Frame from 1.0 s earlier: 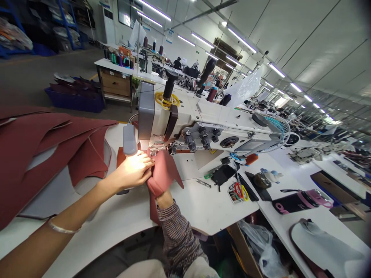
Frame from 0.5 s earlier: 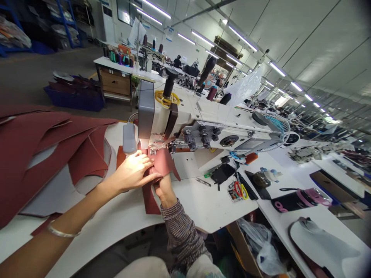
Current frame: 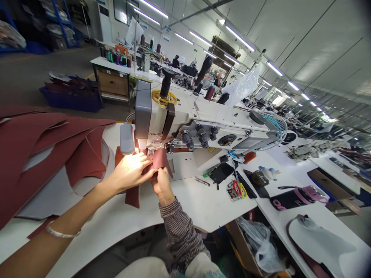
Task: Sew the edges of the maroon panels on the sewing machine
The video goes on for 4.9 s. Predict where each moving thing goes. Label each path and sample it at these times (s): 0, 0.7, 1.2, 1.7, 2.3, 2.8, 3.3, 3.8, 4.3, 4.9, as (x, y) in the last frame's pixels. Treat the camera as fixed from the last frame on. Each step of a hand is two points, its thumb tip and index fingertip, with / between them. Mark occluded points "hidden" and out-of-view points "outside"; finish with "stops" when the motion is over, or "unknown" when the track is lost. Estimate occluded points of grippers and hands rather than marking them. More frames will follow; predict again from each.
maroon panel with gray backing: (158, 161) (156, 156) (156, 156) (156, 153) (136, 153) (134, 157) (132, 161) stops
maroon panel with gray backing: hidden hidden hidden hidden outside outside (162, 233) (174, 216) (161, 211) (158, 210)
left hand: (155, 168)/(151, 166) (149, 162)/(151, 160) (144, 161)/(149, 159) (145, 156)/(147, 155) (72, 141)/(73, 136) outside (152, 224)/(147, 221) (176, 162)/(173, 162) (156, 160)/(157, 169) (148, 161)/(145, 170)

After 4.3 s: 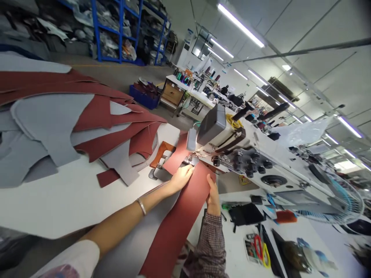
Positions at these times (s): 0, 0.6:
left hand: (193, 168)/(191, 175) (187, 165)/(181, 171)
right hand: (207, 176)/(205, 173) (201, 170)/(201, 169)

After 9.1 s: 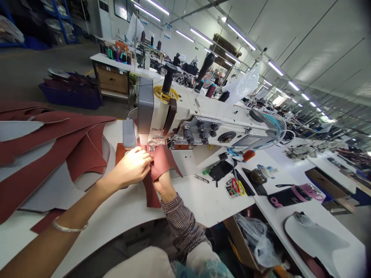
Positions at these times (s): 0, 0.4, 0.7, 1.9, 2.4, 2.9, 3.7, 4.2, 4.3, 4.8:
maroon panel with gray backing: (161, 164) (159, 158) (159, 156) (158, 150) (158, 149) (132, 154) stops
maroon panel with gray backing: hidden hidden hidden hidden hidden outside outside (136, 232) (148, 253) (179, 217)
left hand: (151, 163)/(152, 164) (157, 167)/(153, 160) (151, 161)/(152, 158) (145, 155)/(148, 152) (145, 152)/(147, 151) (125, 146)/(128, 143) outside unknown
right hand: (158, 155)/(150, 153) (155, 164)/(157, 160) (153, 163)/(154, 164) (165, 150)/(169, 161) (165, 151)/(170, 160) (165, 142)/(163, 141) (164, 165)/(161, 164) (139, 202)/(136, 194) (158, 201)/(155, 194) (184, 160)/(181, 156)

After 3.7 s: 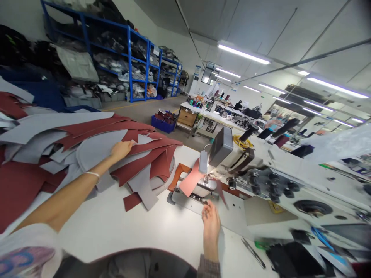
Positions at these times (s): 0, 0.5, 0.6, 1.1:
maroon panel with gray backing: (119, 145) (176, 261) outside outside
right hand: (211, 204)/(207, 202) (183, 230)/(180, 220) (198, 243)/(195, 232) (239, 211)/(234, 204)

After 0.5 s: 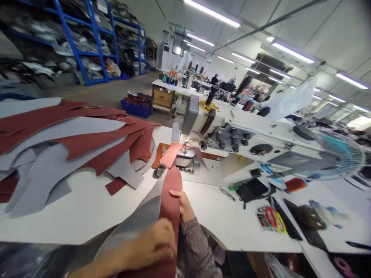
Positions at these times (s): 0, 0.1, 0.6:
maroon panel with gray backing: (165, 212) (173, 231) (203, 212)
right hand: (170, 191)/(167, 186) (184, 197)/(182, 191) (213, 165)/(210, 162)

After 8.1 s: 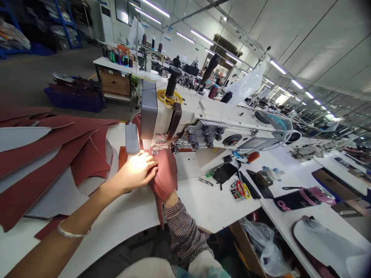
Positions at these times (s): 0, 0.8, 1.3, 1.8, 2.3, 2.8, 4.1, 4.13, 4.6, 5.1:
maroon panel with gray backing: (164, 173) (162, 166) (162, 160) (160, 156) (160, 154) (163, 152) (138, 160) stops
maroon panel with gray backing: (26, 154) (26, 154) (26, 154) (26, 154) (26, 154) (26, 154) (105, 231) (107, 233) (163, 255) (188, 225)
left hand: (157, 168)/(157, 167) (162, 174)/(156, 167) (155, 166)/(157, 164) (149, 161)/(156, 160) (148, 160)/(152, 159) (150, 156)/(150, 155) unknown

